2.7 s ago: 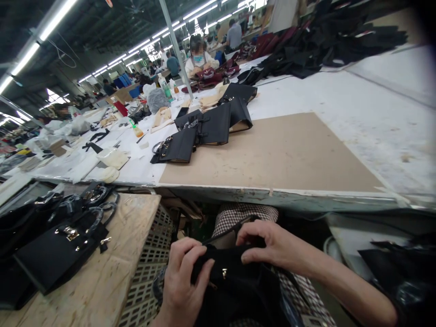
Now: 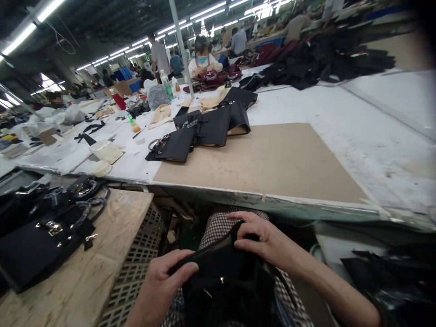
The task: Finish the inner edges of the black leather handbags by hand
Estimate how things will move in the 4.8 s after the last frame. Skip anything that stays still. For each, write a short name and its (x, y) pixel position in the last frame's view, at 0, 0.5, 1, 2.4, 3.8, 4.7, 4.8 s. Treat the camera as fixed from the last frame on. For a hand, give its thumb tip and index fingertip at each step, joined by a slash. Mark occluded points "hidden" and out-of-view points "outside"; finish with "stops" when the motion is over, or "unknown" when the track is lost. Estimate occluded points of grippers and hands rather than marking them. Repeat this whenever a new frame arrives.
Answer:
left hand: (197, 263)/(200, 255) (194, 257)/(198, 254) (196, 257)/(201, 245) (202, 251)/(201, 254) (219, 246)/(218, 254) (224, 249)/(223, 260) (212, 249)/(208, 262)
right hand: (235, 242)/(243, 248) (231, 236)/(236, 240) (231, 236)/(238, 242) (238, 238)/(246, 245) (242, 244)/(246, 247) (240, 248)/(242, 242) (239, 249)/(242, 243)

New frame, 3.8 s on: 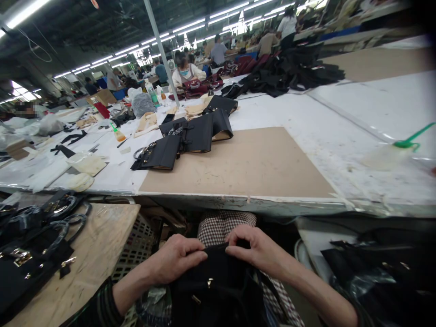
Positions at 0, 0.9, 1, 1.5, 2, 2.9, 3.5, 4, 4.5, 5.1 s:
black leather handbag: (217, 289) (210, 302) (209, 302) (206, 306) (210, 302) (218, 314) (222, 298) (221, 292) (215, 290) (216, 291)
left hand: (205, 254)/(206, 263) (210, 257)/(210, 269) (198, 259)/(195, 274) (214, 262)/(206, 266) (226, 260)/(226, 250) (183, 275)/(202, 249) (203, 262)/(197, 258) (203, 261)/(196, 257) (197, 262)/(192, 257) (197, 266)/(193, 260)
right hand: (228, 249)/(232, 251) (225, 254)/(227, 248) (225, 255)/(227, 249) (222, 257)/(225, 252) (227, 241)/(225, 242) (257, 296)/(242, 258) (251, 288)/(247, 262) (256, 273)/(243, 259) (247, 267)/(243, 267) (246, 268)/(232, 263)

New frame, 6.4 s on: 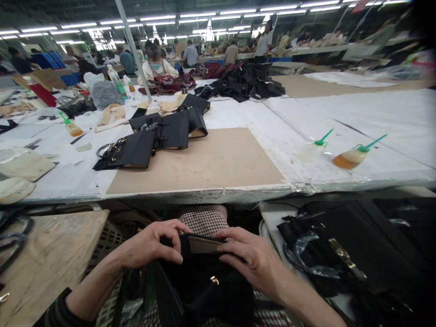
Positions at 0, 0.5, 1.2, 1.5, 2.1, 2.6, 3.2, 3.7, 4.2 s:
black leather handbag: (204, 285) (205, 275) (203, 269) (202, 271) (206, 276) (219, 278) (237, 260) (242, 252) (230, 254)
left hand: (183, 264)/(179, 259) (188, 236)/(177, 242) (187, 233)/(178, 236) (186, 234)/(178, 236) (189, 239)/(180, 240) (203, 238)/(193, 239) (207, 227)/(201, 231) (210, 222)/(203, 225) (204, 225)/(199, 218)
right hand: (224, 256)/(219, 256) (223, 245)/(223, 247) (223, 236)/(226, 231) (222, 237)/(224, 235) (198, 241)/(208, 250) (233, 252)/(215, 252) (231, 235)/(227, 245) (235, 229)/(228, 235) (213, 222)/(224, 228)

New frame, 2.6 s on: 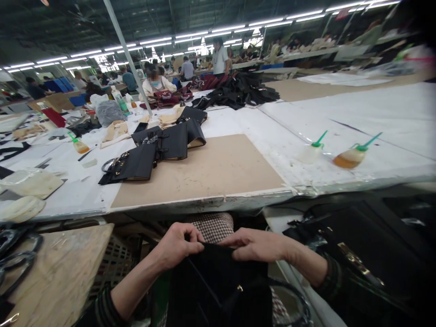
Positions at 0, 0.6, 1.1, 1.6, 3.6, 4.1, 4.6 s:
black leather handbag: (221, 289) (238, 270) (243, 261) (231, 263) hidden (223, 244) (203, 269)
left hand: (204, 248)/(194, 249) (208, 237)/(202, 241) (211, 231)/(204, 235) (205, 235)/(200, 228) (202, 236)/(199, 243) (181, 252)/(175, 225) (178, 286)/(177, 288)
right hand: (233, 261)/(216, 262) (230, 244)/(227, 254) (234, 238)/(228, 244) (214, 232)/(225, 237) unknown

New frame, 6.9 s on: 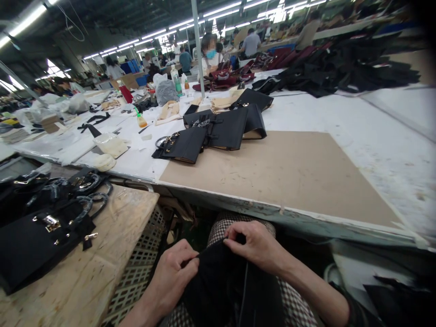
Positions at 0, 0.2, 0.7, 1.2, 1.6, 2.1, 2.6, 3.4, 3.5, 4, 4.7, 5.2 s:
black leather handbag: (230, 289) (232, 289) (233, 280) (237, 285) (238, 287) (236, 285) (237, 293) outside (266, 326) (274, 311) (267, 309) (269, 314)
left hand: (198, 258)/(203, 273) (191, 265)/(200, 270) (221, 249)/(217, 254) (223, 255)/(217, 259) (223, 255)/(217, 258) (230, 246)/(233, 250) (232, 254)/(243, 247) (216, 277)/(222, 271) (219, 279)/(230, 275) (254, 265)/(255, 257) (257, 279)/(254, 276) (266, 282)/(260, 280)
right hand: (228, 240)/(231, 245) (229, 240)/(232, 244) (236, 241)/(237, 246) (243, 246)/(250, 252) (247, 242)/(259, 251) (244, 242)/(254, 244) (244, 241)/(250, 238) outside/(329, 289) outside/(313, 285) (316, 299)/(302, 272) (301, 298)/(306, 297) (304, 304)/(280, 294)

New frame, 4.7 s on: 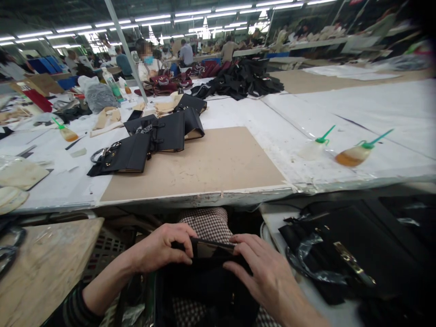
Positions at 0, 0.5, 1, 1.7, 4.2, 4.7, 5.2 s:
black leather handbag: (206, 286) (208, 289) (206, 290) (207, 289) hidden hidden (212, 275)
right hand: (231, 261)/(234, 259) (234, 265)/(218, 267) (218, 280)/(216, 271) (224, 263)/(221, 262) unknown

